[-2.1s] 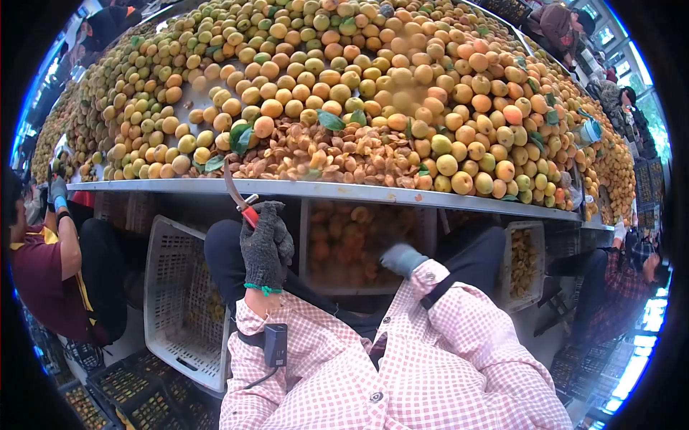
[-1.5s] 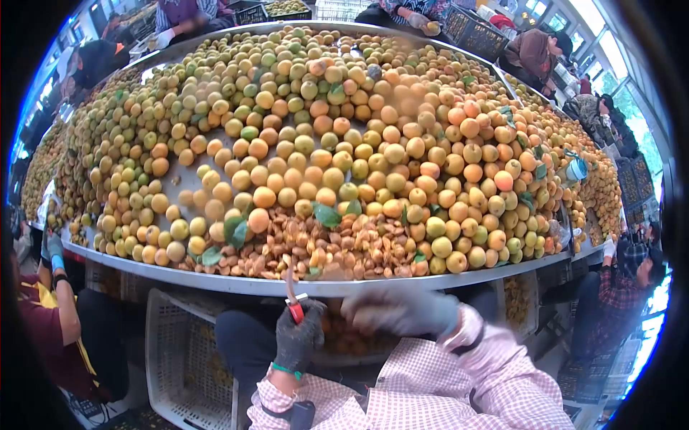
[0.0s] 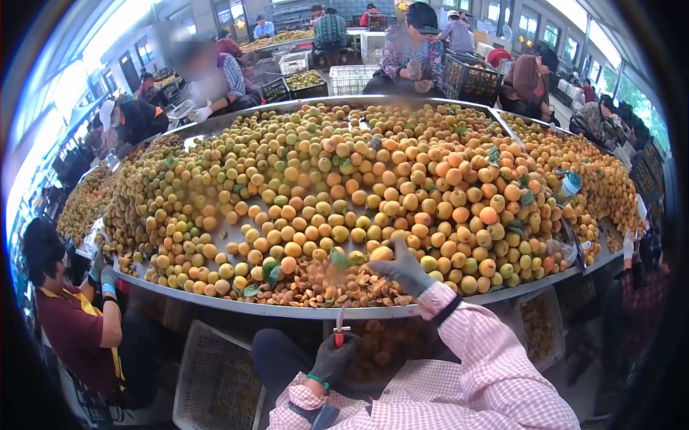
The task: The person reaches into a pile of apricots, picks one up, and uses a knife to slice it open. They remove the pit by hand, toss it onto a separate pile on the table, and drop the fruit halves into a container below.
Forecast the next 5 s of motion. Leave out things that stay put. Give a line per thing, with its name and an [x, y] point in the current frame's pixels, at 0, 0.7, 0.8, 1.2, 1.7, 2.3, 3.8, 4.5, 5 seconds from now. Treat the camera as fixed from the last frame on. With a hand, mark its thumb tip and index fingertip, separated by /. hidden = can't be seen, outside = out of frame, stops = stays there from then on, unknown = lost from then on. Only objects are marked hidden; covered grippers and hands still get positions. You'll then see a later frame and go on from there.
red-handled curved knife: [339, 331] [385, 355] [387, 361] [393, 367] [397, 369] [400, 371] [397, 382] [409, 367] [407, 370]
yellow-orange apricot: [381, 256] [416, 347] [416, 348] [425, 362] [424, 367] [423, 369] [440, 367] [441, 355] [442, 360]
left hand: [358, 342]/[357, 340] [388, 368]/[382, 355] [389, 374]/[383, 360] [396, 380]/[390, 365] [404, 382]/[399, 367] [408, 382]/[402, 368] [403, 385]/[404, 370] [410, 374]/[412, 353] [413, 374]/[412, 358]
right hand: [374, 261]/[381, 247] [420, 350]/[408, 332] [426, 350]/[411, 332] [430, 369]/[418, 345] [417, 382]/[417, 357] [407, 381]/[418, 356] [429, 385]/[431, 354] [425, 372]/[432, 339] [448, 371]/[430, 346]

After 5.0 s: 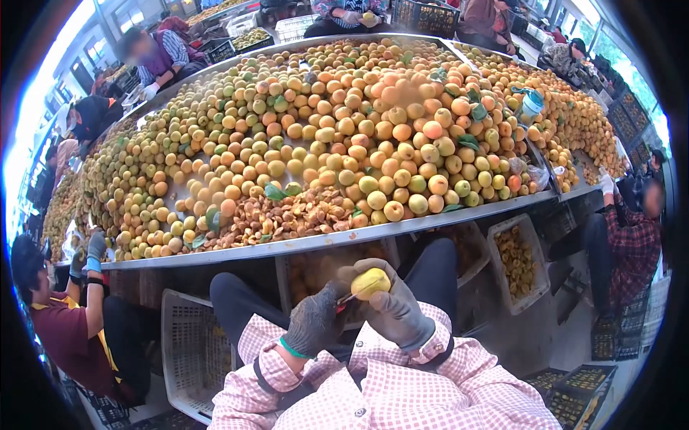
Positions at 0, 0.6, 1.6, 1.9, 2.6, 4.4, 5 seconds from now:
red-handled curved knife: [343, 302] [333, 307] [345, 322] [347, 303] [345, 303] [325, 273] [306, 286]
yellow-orange apricot: [370, 284] [379, 288] [372, 308] [380, 281] [375, 297] [354, 296] [357, 324]
left hand: [352, 306]/[347, 286] [350, 313]/[337, 300] [351, 323]/[348, 303] [352, 311]/[350, 289] [368, 320]/[347, 286] [332, 285]/[346, 276] [331, 296]/[330, 269]
right hand: [377, 297]/[356, 268] [364, 306]/[369, 272] [355, 330]/[360, 299] [378, 290]/[378, 262] [383, 268]/[361, 284] [362, 287]/[359, 285] [348, 312]/[342, 317]

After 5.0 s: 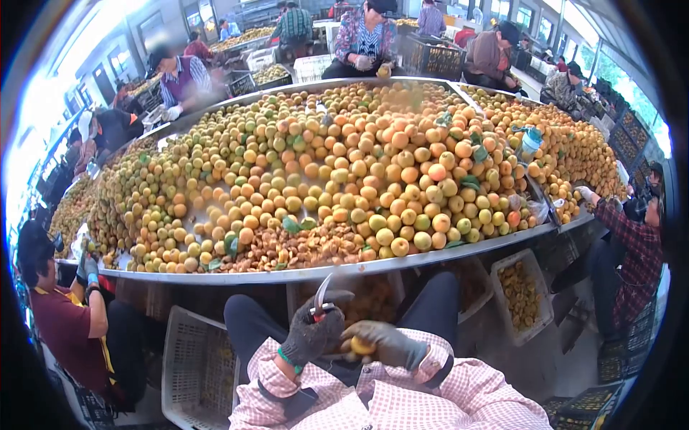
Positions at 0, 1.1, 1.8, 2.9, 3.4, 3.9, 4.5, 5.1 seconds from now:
red-handled curved knife: [319, 306] [281, 307] [265, 310] [281, 309] [269, 276] [283, 278] [354, 328] [379, 324]
yellow-orange apricot: hidden hidden hidden hidden [327, 318] [369, 322] [379, 324] [398, 321]
left hand: [341, 315]/[341, 293] [300, 303]/[305, 313] [281, 307]/[287, 309] [299, 307]/[302, 307] [290, 276]/[293, 277] [293, 266]/[303, 265] [363, 328]/[359, 310] [368, 345]/[374, 334]
right hand: [355, 334]/[349, 339] [341, 356]/[338, 336] [356, 306]/[348, 309] [331, 180]/[332, 168] [317, 308]/[313, 307] [355, 335]/[356, 311] [360, 332]/[365, 307] [391, 331]/[381, 310]

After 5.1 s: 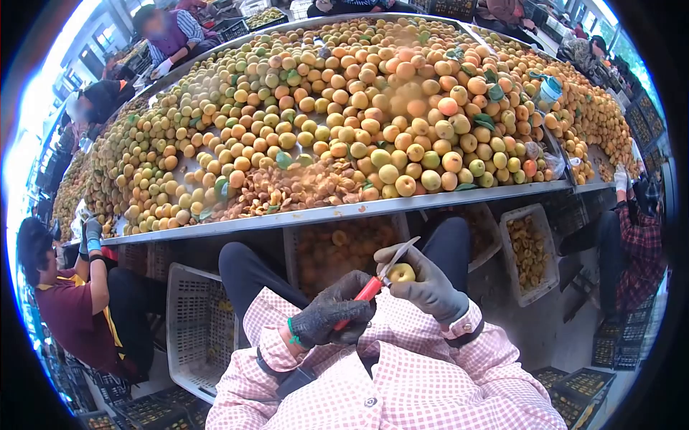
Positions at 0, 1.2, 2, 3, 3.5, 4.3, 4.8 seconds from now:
red-handled curved knife: [380, 278] [366, 272] [357, 266] [352, 272] [340, 254] [344, 299] [355, 281]
yellow-orange apricot: [402, 275] [386, 282] [375, 272] [369, 274] [399, 262] [387, 276] [380, 265]
left hand: [366, 304]/[374, 289] [372, 300]/[365, 269] [363, 291]/[352, 268] [368, 293]/[358, 272] [341, 277]/[337, 257] [346, 307]/[342, 289] [358, 296]/[358, 280]
right hand: [393, 288]/[382, 261] [364, 282]/[373, 271] [357, 268]/[363, 270] [351, 284]/[360, 261] [398, 271]/[387, 238] [366, 296]/[375, 262] [361, 283]/[365, 251]

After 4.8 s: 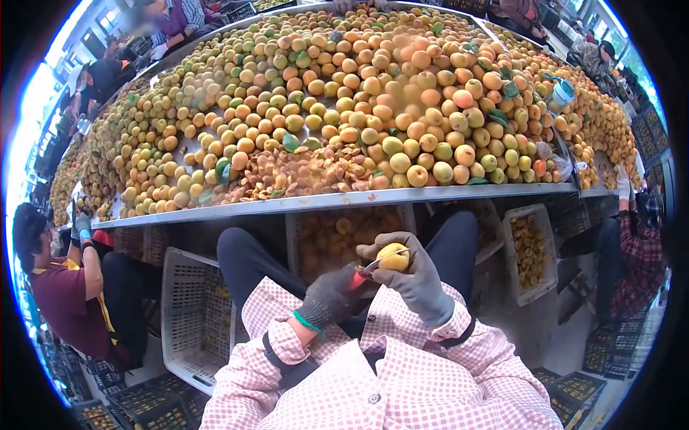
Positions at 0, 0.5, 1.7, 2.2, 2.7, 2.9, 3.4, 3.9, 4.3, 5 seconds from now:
red-handled curved knife: [363, 273] [356, 284] [356, 261] [360, 279] [370, 251] [369, 254] [372, 283] [376, 290] [377, 304] [332, 232]
yellow-orange apricot: [393, 258] [396, 261] [387, 248] [408, 234] [393, 257] [388, 269] [395, 277] [389, 284] [399, 290] [377, 254]
left hand: [365, 289]/[366, 271] [369, 299]/[368, 287] [357, 272]/[360, 256] [360, 292]/[357, 280] [387, 281]/[368, 237] [387, 293]/[369, 234] [408, 308]/[402, 258] [392, 297]/[392, 246] [396, 313]/[417, 264] [380, 264]/[370, 229]
right hand: [373, 277]/[377, 242] [369, 299]/[367, 257] [370, 260]/[382, 231] [429, 230]/[400, 219] [409, 232]/[380, 241] [379, 265]/[372, 244] [385, 267]/[391, 257] [366, 299]/[373, 270] [370, 283]/[382, 261] [388, 227]/[373, 241]

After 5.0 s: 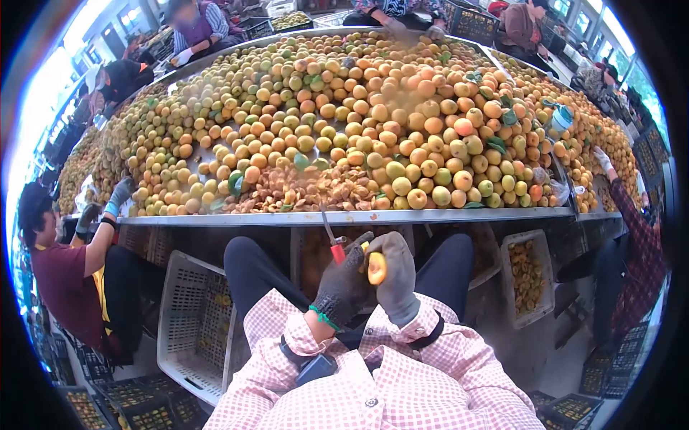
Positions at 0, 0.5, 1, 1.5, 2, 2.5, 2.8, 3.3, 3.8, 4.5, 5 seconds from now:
red-handled curved knife: [335, 245] [338, 249] [291, 251] [310, 251] [289, 258] [294, 270] [311, 272] [311, 268] [293, 243] [300, 256] [289, 244]
yellow-orange apricot: [375, 267] [383, 278] [355, 311] [358, 316] [360, 304] [363, 307] [364, 301] [362, 307] [357, 296] [360, 309] [360, 293]
left hand: [377, 276]/[370, 244] [344, 260]/[338, 230] [320, 258]/[347, 244] [336, 265]/[357, 259] [306, 253]/[323, 262] [330, 291]/[330, 280] [354, 292]/[352, 274] [345, 283]/[350, 271] [324, 245]/[335, 252] [328, 251]/[341, 257] [309, 229]/[325, 242]
right hand: [386, 241]/[372, 254] [376, 267]/[366, 263] [353, 292]/[333, 295] [354, 297]/[342, 297] [350, 310]/[348, 298] [352, 313]/[349, 298] [347, 309]/[347, 292] [336, 320]/[338, 293] [340, 303]/[345, 287] [337, 317]/[340, 296] [347, 302]/[353, 281]

